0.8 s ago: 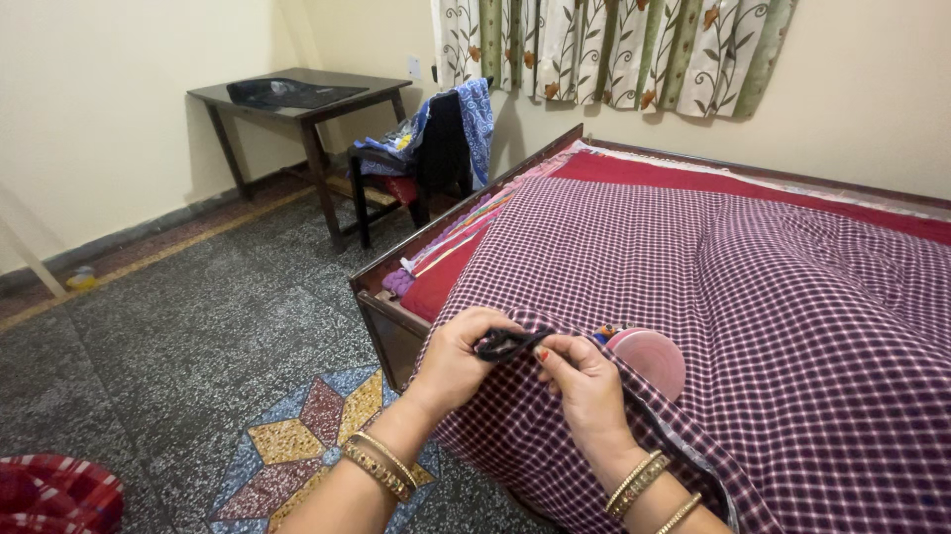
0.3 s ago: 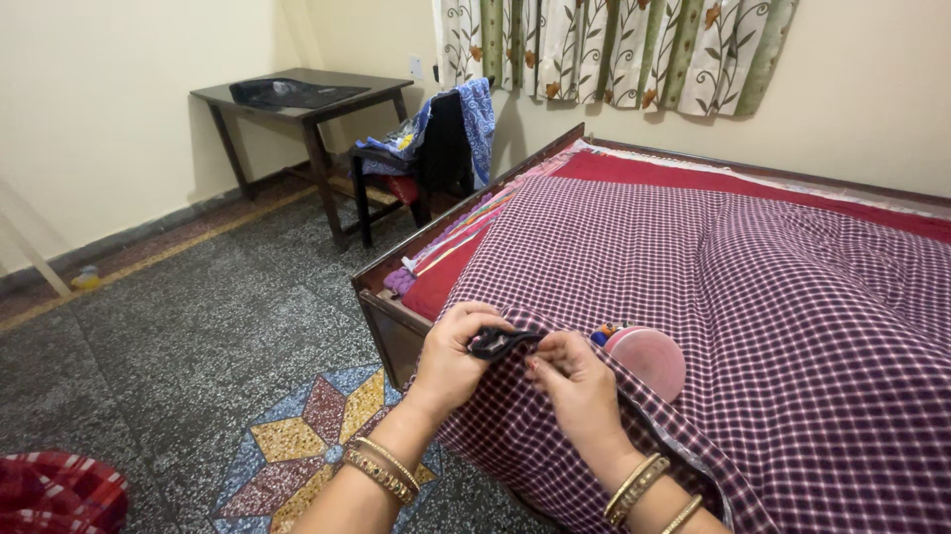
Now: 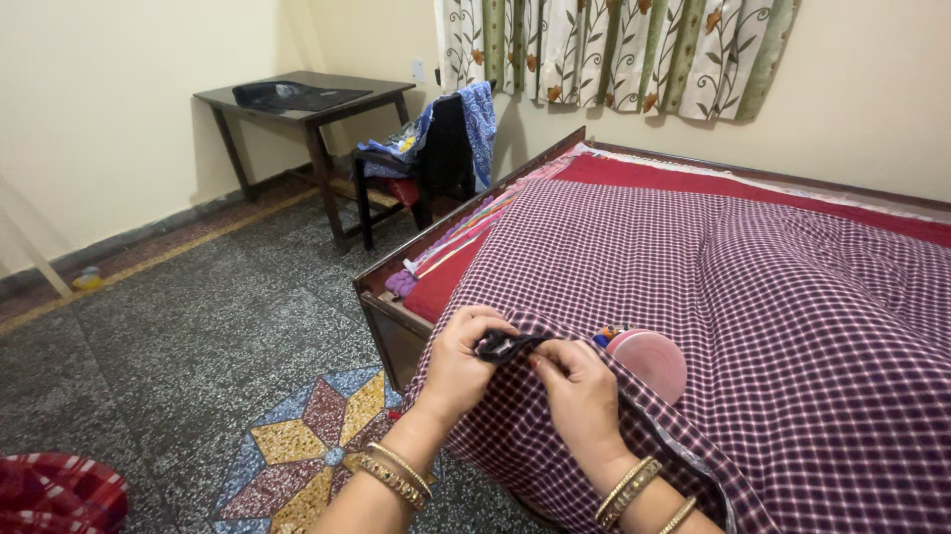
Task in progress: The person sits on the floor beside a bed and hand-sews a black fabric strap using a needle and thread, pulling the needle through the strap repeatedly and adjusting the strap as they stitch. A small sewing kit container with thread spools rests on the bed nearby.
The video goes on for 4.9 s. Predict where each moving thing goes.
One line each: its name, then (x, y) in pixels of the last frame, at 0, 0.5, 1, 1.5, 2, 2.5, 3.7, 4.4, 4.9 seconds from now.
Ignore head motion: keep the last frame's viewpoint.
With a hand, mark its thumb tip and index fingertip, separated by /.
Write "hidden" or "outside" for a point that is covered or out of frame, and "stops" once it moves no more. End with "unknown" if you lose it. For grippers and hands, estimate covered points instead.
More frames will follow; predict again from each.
black fabric strap: (508, 346) (508, 349) (506, 343) (497, 329) (498, 330) (505, 321) (516, 324) stops
sewing needle with thread: (530, 353) (531, 347) (540, 348) (533, 342) (532, 341) (538, 341) (546, 339) (543, 337) (529, 330)
left hand: (508, 348)/(512, 331) (515, 354)/(518, 336) (511, 359)/(513, 334) (494, 343)/(499, 333) (499, 338)/(504, 330) (510, 331)/(511, 322) (520, 339)/(521, 327) (525, 335)/(523, 327) (529, 333)/(530, 325)
right hand: (537, 359)/(540, 353) (536, 351)/(541, 344) (548, 356)/(546, 347) (543, 353)/(534, 344) (545, 346)/(537, 339) (551, 348)/(545, 344) (555, 342)/(564, 336) (548, 341)/(557, 330) (541, 349)/(533, 329)

